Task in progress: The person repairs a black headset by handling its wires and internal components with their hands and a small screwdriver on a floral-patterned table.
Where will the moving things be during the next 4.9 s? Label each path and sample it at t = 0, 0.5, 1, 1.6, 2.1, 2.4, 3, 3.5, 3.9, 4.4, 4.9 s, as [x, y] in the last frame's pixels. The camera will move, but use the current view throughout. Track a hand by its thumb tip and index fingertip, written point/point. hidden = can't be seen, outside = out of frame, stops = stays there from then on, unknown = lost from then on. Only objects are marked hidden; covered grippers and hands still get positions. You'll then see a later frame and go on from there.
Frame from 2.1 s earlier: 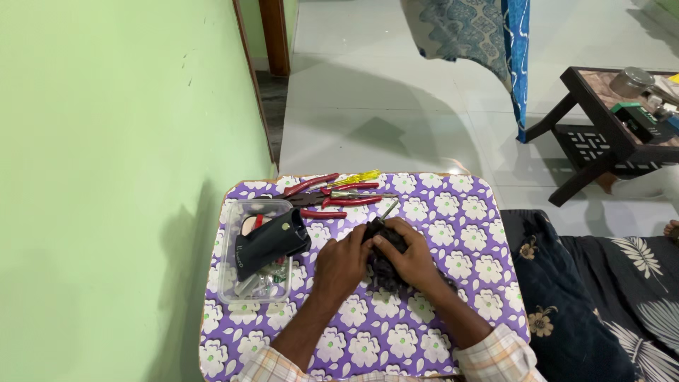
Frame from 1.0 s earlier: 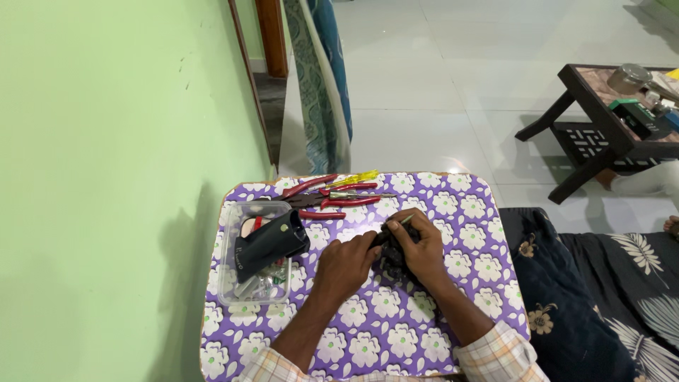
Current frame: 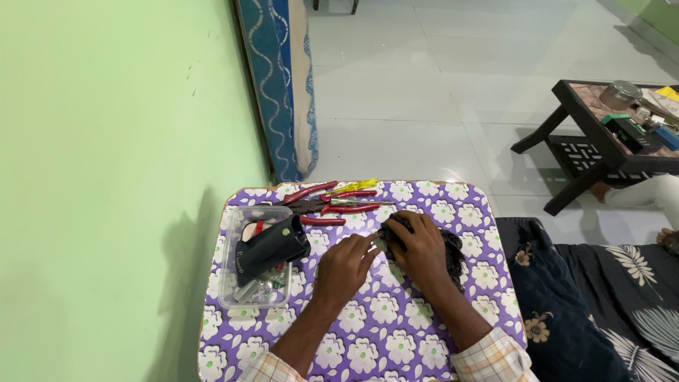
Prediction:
black cloth rag: [421, 249] [433, 237] [418, 255] [416, 245] [427, 243] [422, 244] [411, 242] [403, 236] [398, 230] [420, 249] [404, 249]
left hand: [377, 250]/[375, 235] [362, 249]/[365, 243] [359, 255]/[366, 249] [366, 255]/[366, 251] [365, 253]/[367, 248] [363, 253]/[365, 250] [365, 252]/[366, 247] [365, 254]/[366, 252] [364, 253]/[368, 246] stops
right hand: [392, 242]/[388, 221] [414, 229]/[410, 201] [390, 259]/[380, 249] [399, 250]/[384, 236] [411, 242]/[401, 227] [381, 258]/[383, 239] [399, 254]/[407, 204] [415, 251]/[393, 236] [400, 244]/[391, 219] [431, 245]/[420, 233] [405, 254]/[404, 222]

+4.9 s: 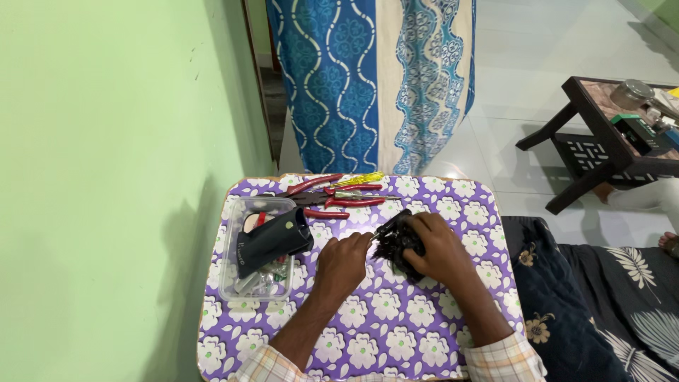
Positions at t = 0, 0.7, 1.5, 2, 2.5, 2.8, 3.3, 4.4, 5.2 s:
black cloth rag: [405, 245] [394, 250] [391, 251] [389, 253] [410, 239] [401, 243] [407, 241] [411, 231] [395, 248]
left hand: [366, 246]/[369, 238] [364, 250]/[368, 245] [362, 254]/[368, 245] [361, 252]/[368, 244] [367, 252]/[371, 245] [367, 250]/[369, 246] stops
right hand: [406, 251]/[406, 218] [388, 262]/[382, 249] [391, 257]/[386, 244] [390, 251]/[385, 236] [414, 240]/[402, 214] [410, 244]/[392, 224] [404, 237]/[396, 219] [417, 225]/[419, 200] [396, 249]/[380, 237]

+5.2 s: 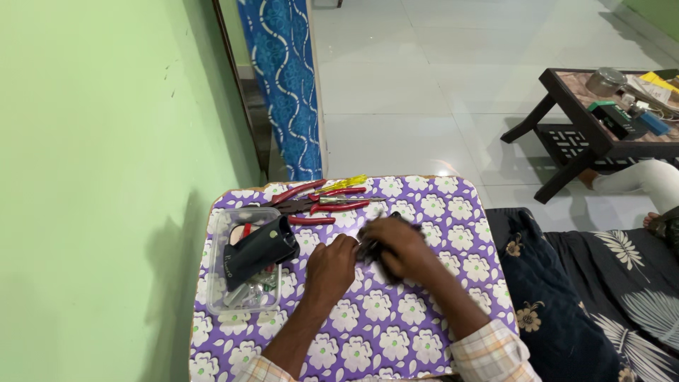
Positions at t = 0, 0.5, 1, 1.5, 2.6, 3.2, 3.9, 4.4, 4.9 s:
black cloth rag: [384, 246] [398, 233] [389, 242] [384, 248] [409, 237] [403, 234] [402, 233] [397, 233] [407, 224]
black-handled screwdriver: [365, 242] [368, 236] [363, 238] [363, 240] [382, 238] [380, 232] [375, 236] stops
left hand: [355, 249]/[354, 248] [356, 247]/[352, 250] [357, 244]/[354, 247] [358, 249]/[354, 248] [379, 243]/[371, 241] [372, 242]/[371, 237] [364, 247]/[362, 246] stops
right hand: [385, 247]/[368, 237] [398, 228]/[389, 212] [385, 243]/[373, 225] [382, 249]/[369, 235] [406, 251]/[397, 230] [391, 248]/[391, 232] [396, 241]/[389, 224] [391, 242]/[390, 211] [408, 233]/[405, 210]

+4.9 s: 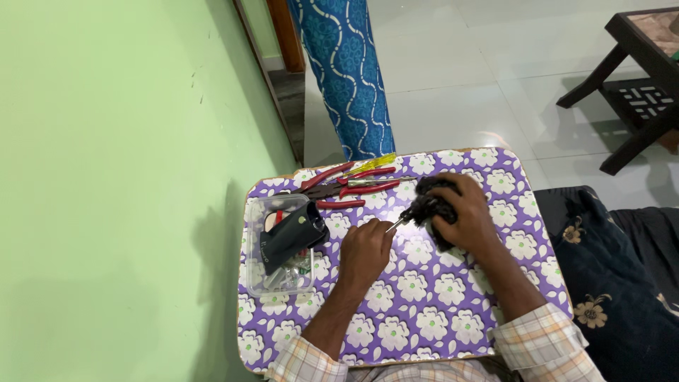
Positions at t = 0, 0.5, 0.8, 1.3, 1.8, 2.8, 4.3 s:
black cloth rag: [435, 208] [433, 215] [431, 215] [431, 223] [423, 220] [419, 215] [417, 219]
right hand: [437, 216]/[433, 193] [429, 222]/[424, 207] [423, 219]/[424, 204] [419, 213]/[441, 194] [410, 233]/[416, 197] [420, 227]/[411, 213] [414, 230]/[406, 207]

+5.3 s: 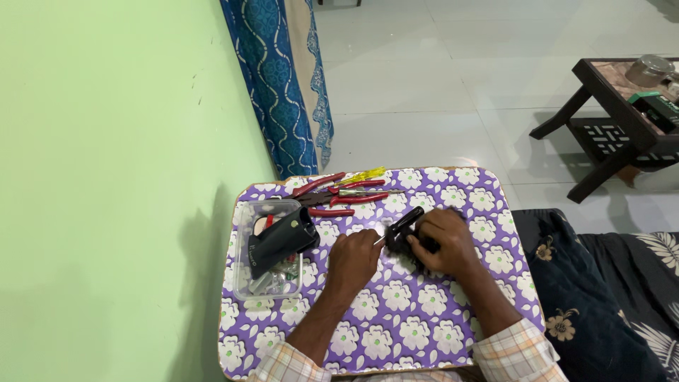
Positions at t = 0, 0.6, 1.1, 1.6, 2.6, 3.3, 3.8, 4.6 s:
black cloth rag: [418, 238] [419, 226] [417, 223] [423, 226] [406, 238] [429, 226] [417, 230] [431, 220]
right hand: [411, 237]/[422, 237] [406, 242]/[444, 203] [418, 231]/[414, 202] [416, 236]/[409, 216] [397, 258]/[387, 235] [425, 235]/[418, 212] [395, 257]/[398, 216] [432, 240]/[413, 204]

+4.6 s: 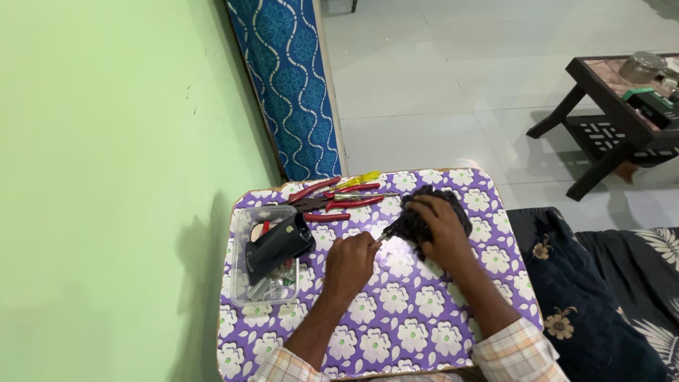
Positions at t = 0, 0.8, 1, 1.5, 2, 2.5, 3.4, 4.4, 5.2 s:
black cloth rag: [426, 219] [410, 226] [399, 239] [405, 230] [420, 222] [407, 231] [400, 240] [416, 229] [402, 246]
right hand: [428, 239]/[408, 204] [403, 244]/[401, 207] [401, 262]/[378, 232] [402, 250]/[386, 222] [412, 235]/[408, 205] [403, 250]/[392, 222] [393, 259]/[384, 231] [408, 242]/[409, 215] [401, 256]/[387, 239]

